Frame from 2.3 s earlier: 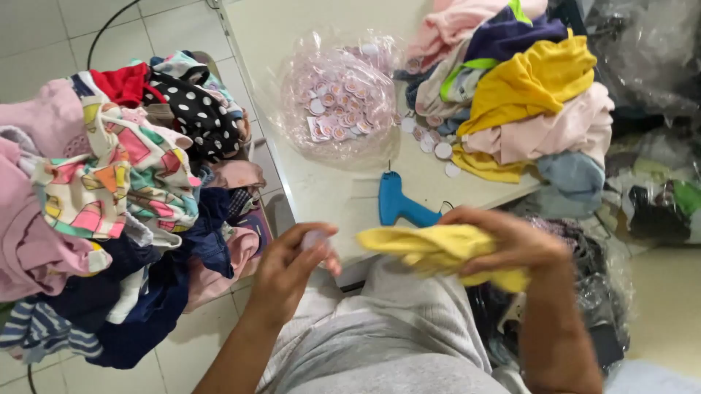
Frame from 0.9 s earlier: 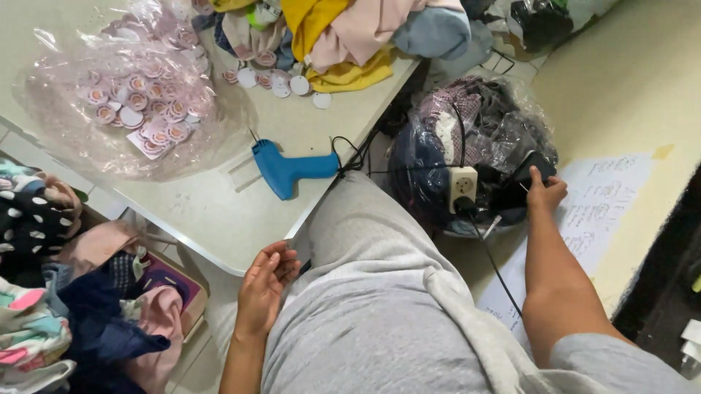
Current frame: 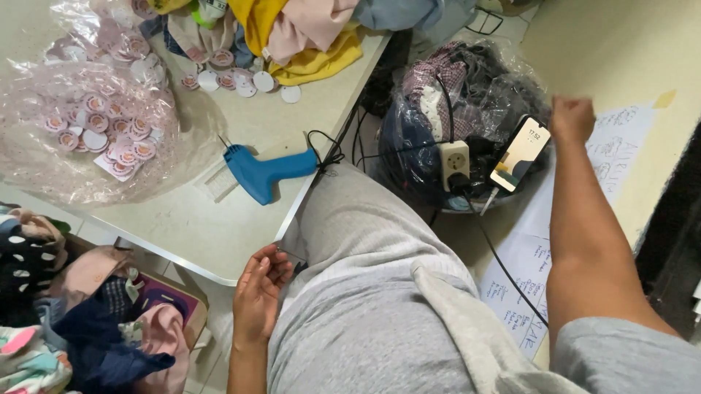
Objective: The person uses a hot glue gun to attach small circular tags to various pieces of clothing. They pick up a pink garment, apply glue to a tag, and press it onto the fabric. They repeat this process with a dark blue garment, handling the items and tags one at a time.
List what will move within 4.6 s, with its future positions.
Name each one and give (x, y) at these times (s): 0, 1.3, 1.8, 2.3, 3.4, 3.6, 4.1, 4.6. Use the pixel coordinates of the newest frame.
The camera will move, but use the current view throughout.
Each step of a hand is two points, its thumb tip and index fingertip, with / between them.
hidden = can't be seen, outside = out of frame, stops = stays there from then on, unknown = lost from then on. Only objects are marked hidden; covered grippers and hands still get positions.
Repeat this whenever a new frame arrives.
black smartphone: (519, 153) (533, 155) (532, 153) (537, 151) (532, 150) (534, 152) (531, 163) (531, 163)
small round tag: (277, 247) (273, 259) (274, 258) (268, 260) (270, 263) (268, 261) (272, 260) hidden
left hand: (265, 262)/(273, 246) (256, 278)/(264, 261) (260, 277)/(266, 260) (251, 281)/(259, 263) (256, 283)/(263, 266) (252, 282)/(258, 264) (257, 280)/(265, 262) (266, 267)/(273, 255)
right hand: (557, 97)/(565, 106) (539, 163)/(535, 163) (532, 165)/(541, 163) (544, 177)/(548, 161) (543, 138)/(542, 148) (530, 160)/(542, 161) (575, 59)/(568, 69) (296, 185)/(277, 141)

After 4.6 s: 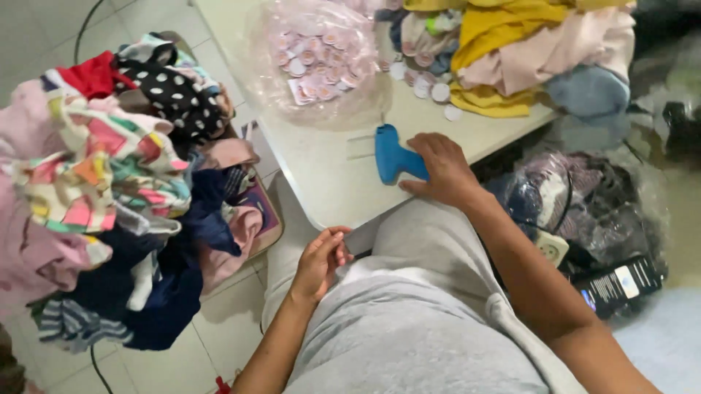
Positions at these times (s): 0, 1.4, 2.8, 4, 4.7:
blue tagging gun: (396, 159) (351, 247) (363, 231) (356, 245) (350, 219)
pink garment with cartoon print: (27, 224) (27, 224) (27, 224) outside (314, 272)
left hand: (339, 234)/(347, 228) (356, 220)/(362, 214) (75, 193)/(72, 192) (29, 292)/outside (274, 223)/(272, 211)
right hand: (402, 181)/(409, 141) (353, 255)/(343, 215) (357, 231)/(344, 221) (350, 244)/(340, 230) (357, 230)/(347, 236)

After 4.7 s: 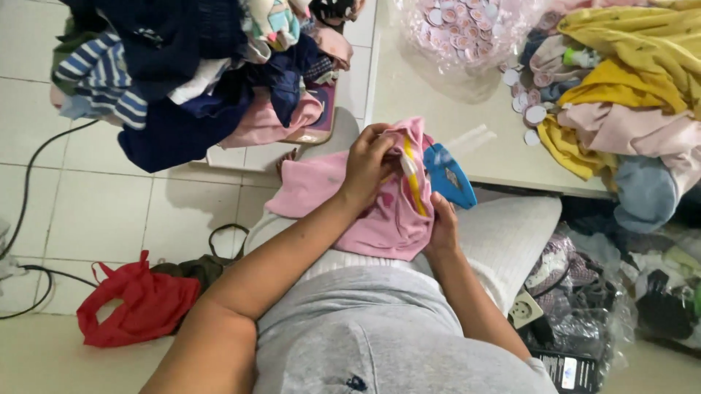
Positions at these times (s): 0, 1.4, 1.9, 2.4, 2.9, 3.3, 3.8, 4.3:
blue tagging gun: (447, 177) (477, 177) (472, 188) (497, 188) (491, 182) (487, 182) (479, 186) (518, 182)
pink garment with cartoon print: (367, 208) (377, 188) (386, 199) (401, 204) (406, 204) (403, 204) (408, 197) (387, 189)
left hand: (393, 138)/(393, 129) (446, 160)/(441, 157) (447, 147)/(455, 139) (450, 161)/(464, 150) (463, 163)/(469, 155) (457, 158)/(466, 154) (478, 144)/(490, 140) (472, 145)/(473, 143)
right hand: (436, 194)/(422, 194) (449, 181)/(453, 179) (457, 190)/(456, 190) (478, 185)/(481, 176) (474, 180)/(468, 175) (472, 182)/(463, 176) (466, 186)/(462, 189) (501, 174)/(500, 170)

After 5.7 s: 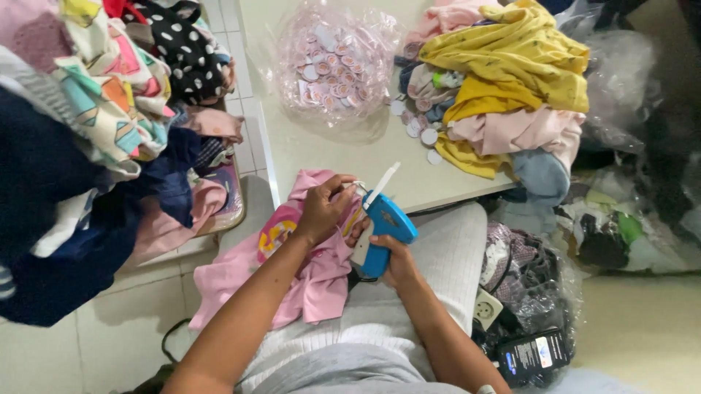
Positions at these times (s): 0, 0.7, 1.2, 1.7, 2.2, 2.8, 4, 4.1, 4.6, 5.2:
blue tagging gun: (382, 230) (383, 229) (382, 232) (386, 231) (397, 228) (409, 225) (381, 206) (384, 206) (379, 198) (381, 201)
left hand: (353, 191)/(358, 182) (355, 192)/(362, 183) (355, 193)/(362, 184) (353, 201)/(355, 189) (345, 220)/(333, 199) (334, 199)/(325, 202) (332, 125)/(334, 121) (338, 102)/(340, 100) (339, 95)/(338, 88) (340, 95)/(335, 71)
right hand: (365, 235)/(363, 214) (367, 232)/(365, 217) (367, 234)/(368, 217) (373, 235)/(365, 227) (387, 220)/(377, 218) (410, 216)/(397, 214) (381, 195)/(361, 199) (383, 194)/(363, 197) (374, 192)/(360, 193) (375, 195)/(362, 193)

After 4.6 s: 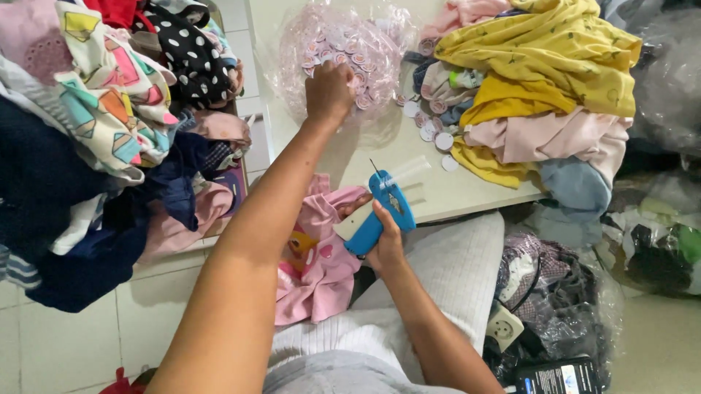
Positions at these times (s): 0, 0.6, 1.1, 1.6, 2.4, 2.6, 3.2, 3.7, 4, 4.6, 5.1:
blue tagging gun: (382, 209) (383, 214) (382, 216) (384, 216) (372, 226) (371, 224) (370, 227) stops
small round tag: hidden hidden (339, 85) (340, 166) (339, 184) (339, 185) (340, 187) (343, 192) (345, 200) stops
left hand: (350, 90)/(349, 83) (346, 93)/(339, 68) (356, 89)/(340, 64) (345, 177)/(352, 149) (343, 188)/(342, 181) (345, 190)/(346, 183) (331, 182)/(344, 183) (337, 191)/(342, 192) (344, 199)/(346, 200) stops
right hand: (376, 204)/(362, 203) (376, 207)/(364, 204) (374, 210)/(362, 204) (381, 207)/(362, 206) (365, 225)/(353, 224) (361, 224)/(355, 216) (361, 226)/(348, 226) (366, 223)/(352, 226) (367, 224)/(352, 230) stops

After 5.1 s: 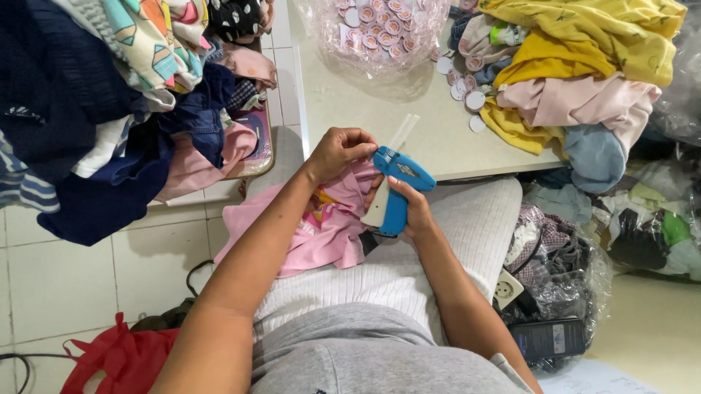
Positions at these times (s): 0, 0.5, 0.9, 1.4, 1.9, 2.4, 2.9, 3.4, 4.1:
blue tagging gun: (398, 184) (397, 184) (444, 171) (432, 175) (420, 179) (408, 181) (409, 181) (413, 190) (412, 191)
pink garment with cartoon print: (305, 224) (305, 224) (305, 224) (315, 217) (314, 217) (313, 218) (314, 221) (323, 227) (322, 231)
small round tag: (373, 151) (373, 149) (434, 134) (420, 137) (403, 141) (388, 147) hidden hidden hidden
left hand: (373, 152)/(375, 150) (372, 144)/(376, 146) (376, 153)/(378, 137) (366, 142)/(378, 132) (378, 146)/(376, 139) (375, 143)/(374, 137) (378, 144)/(374, 136) (385, 148)/(382, 143) (385, 148)/(384, 142)
right hand: (393, 177)/(374, 184) (393, 177)/(374, 183) (454, 161)/(426, 162) (440, 165)/(414, 168) (422, 168)/(400, 173) (407, 175)/(389, 181) (407, 179)/(389, 184) stops

